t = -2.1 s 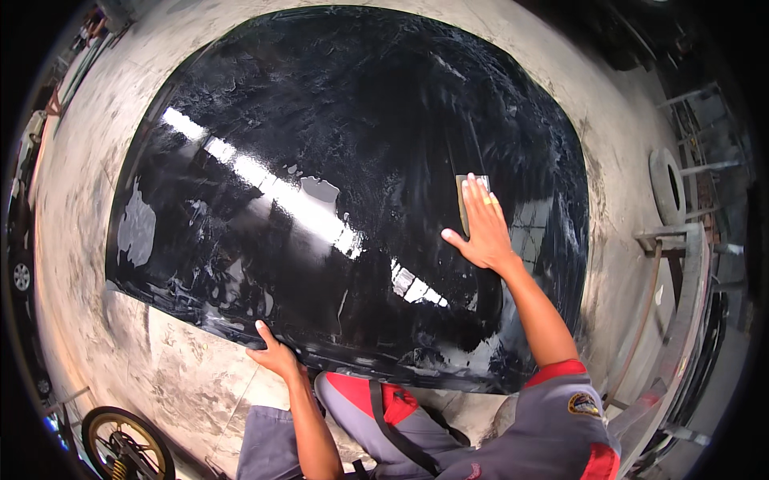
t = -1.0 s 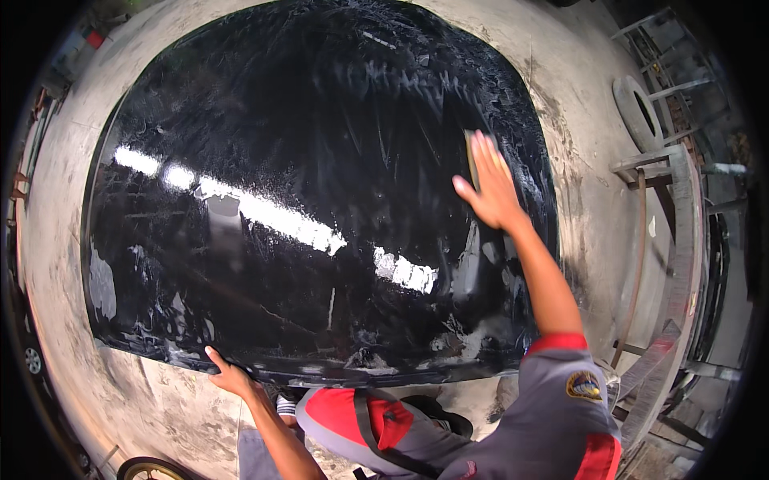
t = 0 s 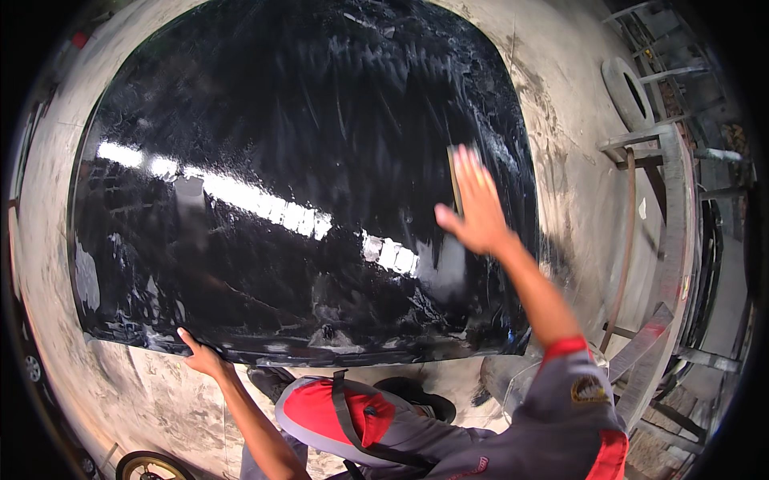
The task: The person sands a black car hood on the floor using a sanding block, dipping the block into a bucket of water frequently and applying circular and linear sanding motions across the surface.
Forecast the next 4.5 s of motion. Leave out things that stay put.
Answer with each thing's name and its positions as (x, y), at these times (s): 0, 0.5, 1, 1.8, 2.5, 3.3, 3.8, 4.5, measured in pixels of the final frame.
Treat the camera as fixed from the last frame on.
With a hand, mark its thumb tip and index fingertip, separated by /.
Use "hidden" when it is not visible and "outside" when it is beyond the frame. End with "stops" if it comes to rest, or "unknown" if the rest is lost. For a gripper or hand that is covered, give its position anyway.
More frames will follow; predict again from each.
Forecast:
gray rectangular sanding block: (465, 175) (459, 131) (468, 200) (457, 161) (434, 169) (390, 195) (367, 117) (404, 233)
right hand: (435, 215)/(461, 160) (432, 177)/(453, 125) (448, 247)/(470, 190) (434, 212)/(454, 154) (407, 218)/(427, 154) (364, 229)/(382, 159) (332, 177)/(355, 113) (375, 270)/(393, 205)

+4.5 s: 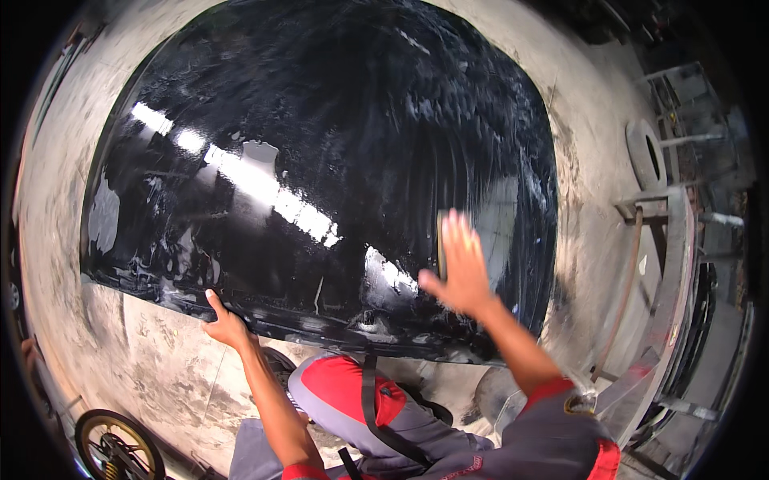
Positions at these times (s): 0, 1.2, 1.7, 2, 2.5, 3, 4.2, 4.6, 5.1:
gray rectangular sanding block: (454, 241) (403, 235) (386, 150) (372, 235) (361, 184) (391, 104) (390, 202) (412, 198) (444, 149)
right hand: (422, 269)/(449, 215) (369, 266)/(392, 206) (351, 193)/(378, 138) (339, 262)/(360, 201) (337, 225)/(358, 166) (360, 151)/(380, 102) (381, 248)/(383, 199) (411, 224)/(408, 187) (432, 178)/(434, 144)

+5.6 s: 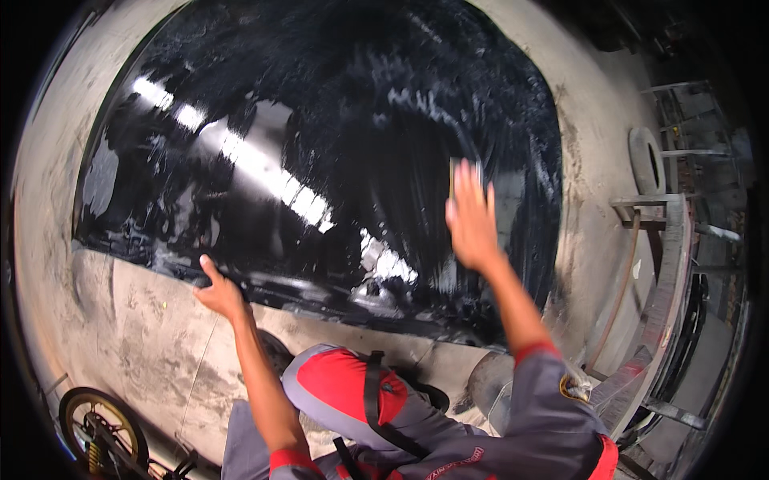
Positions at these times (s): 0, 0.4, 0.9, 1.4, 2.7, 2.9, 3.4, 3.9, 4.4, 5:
gray rectangular sanding block: (465, 188) (480, 195) (501, 283) (515, 269) (484, 223) (463, 271) (429, 174) (407, 232) (435, 322) (419, 239)
right hand: (456, 210)/(463, 175) (468, 218)/(477, 185) (487, 278)/(499, 247) (502, 276)/(515, 249) (466, 243)/(483, 211) (448, 283)/(461, 248) (411, 216)/(418, 177) (403, 262)/(397, 224) (421, 328)/(415, 296) (415, 274)/(413, 237)

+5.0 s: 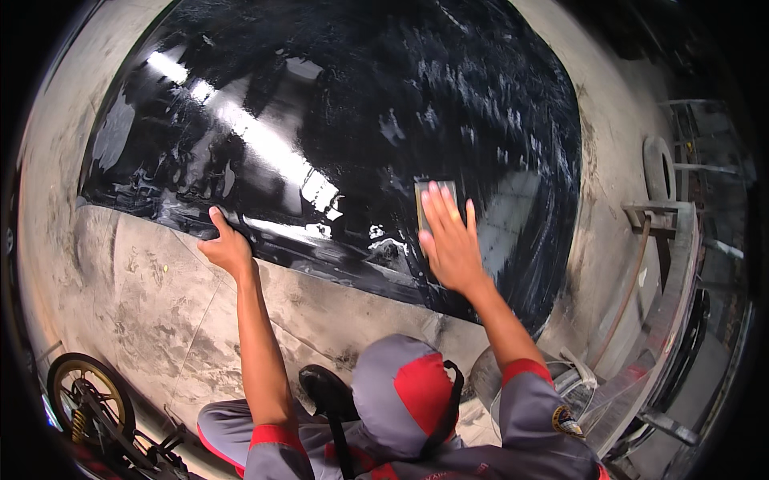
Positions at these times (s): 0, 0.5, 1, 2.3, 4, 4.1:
gray rectangular sanding block: (436, 210) (467, 286) (481, 254) (530, 223) (512, 331) (514, 325)
left hand: (214, 207)/(217, 234) (207, 209)/(214, 232) (205, 205)/(213, 227) (201, 203)/(215, 226) (195, 195)/(208, 220) (197, 195)/(208, 221)
right hand: (430, 246)/(431, 208) (451, 294)/(456, 259) (466, 271)/(475, 239) (520, 240)/(532, 215) (497, 330)/(518, 308) (497, 330)/(518, 308)

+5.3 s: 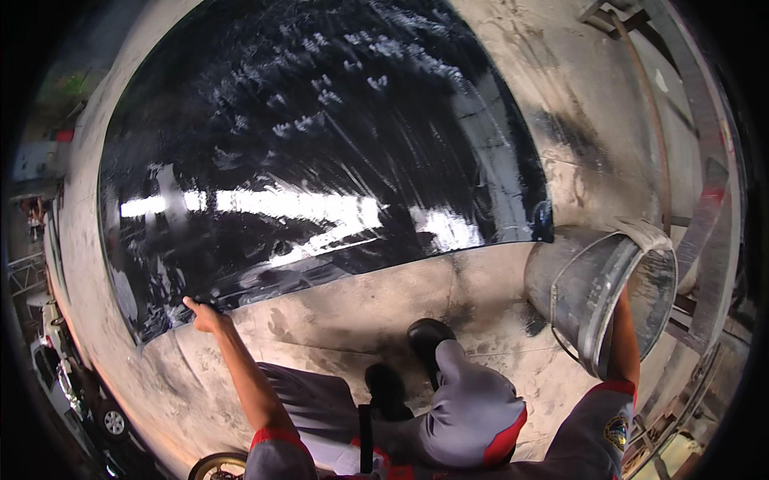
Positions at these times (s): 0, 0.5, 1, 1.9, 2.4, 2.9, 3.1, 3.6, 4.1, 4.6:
gray rectangular sanding block: hidden hidden (487, 161) (359, 227) (400, 226) (313, 215) (392, 228) (329, 223) (348, 225) (402, 219)
left hand: (184, 296)/(201, 297) (193, 291)/(210, 292) stops
right hand: (613, 314)/(617, 314) (614, 285)/(604, 281) (504, 197)/(488, 139) (380, 269)/(341, 234) (423, 261)/(381, 236) (348, 254)/(310, 226) (408, 264)/(373, 234) (352, 265)/(314, 233) (364, 262)/(329, 229) (407, 254)/(385, 219)

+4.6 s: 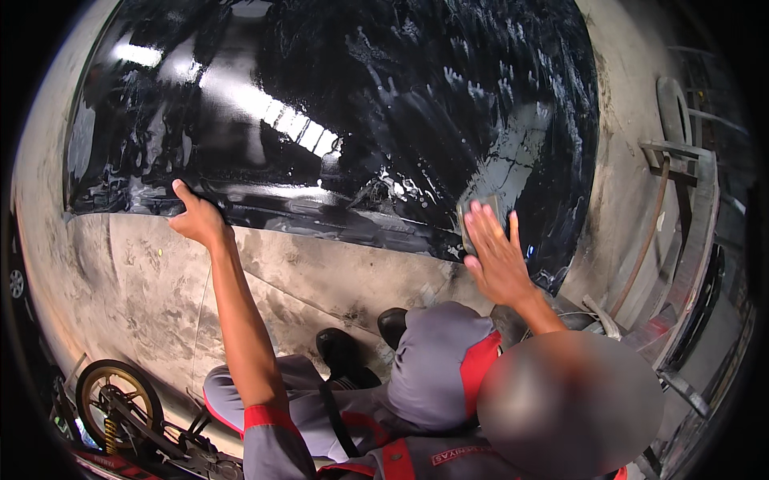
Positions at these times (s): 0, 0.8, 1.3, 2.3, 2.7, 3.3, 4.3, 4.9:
gray rectangular sanding block: (482, 224) (527, 255) (530, 238) (538, 254) (538, 270) (538, 287) (531, 275) (545, 246)
left hand: (175, 179)/(197, 188) (181, 174)/(199, 186) (172, 178)/(193, 187) (156, 169)/(173, 188) stops
right hand: (467, 255)/(468, 215) (510, 275)/(518, 239) (513, 258)/(529, 225) (521, 255)/(545, 237) (523, 267)/(546, 260) (524, 284)/(545, 279) (517, 266)/(544, 260) (532, 243)/(555, 228)

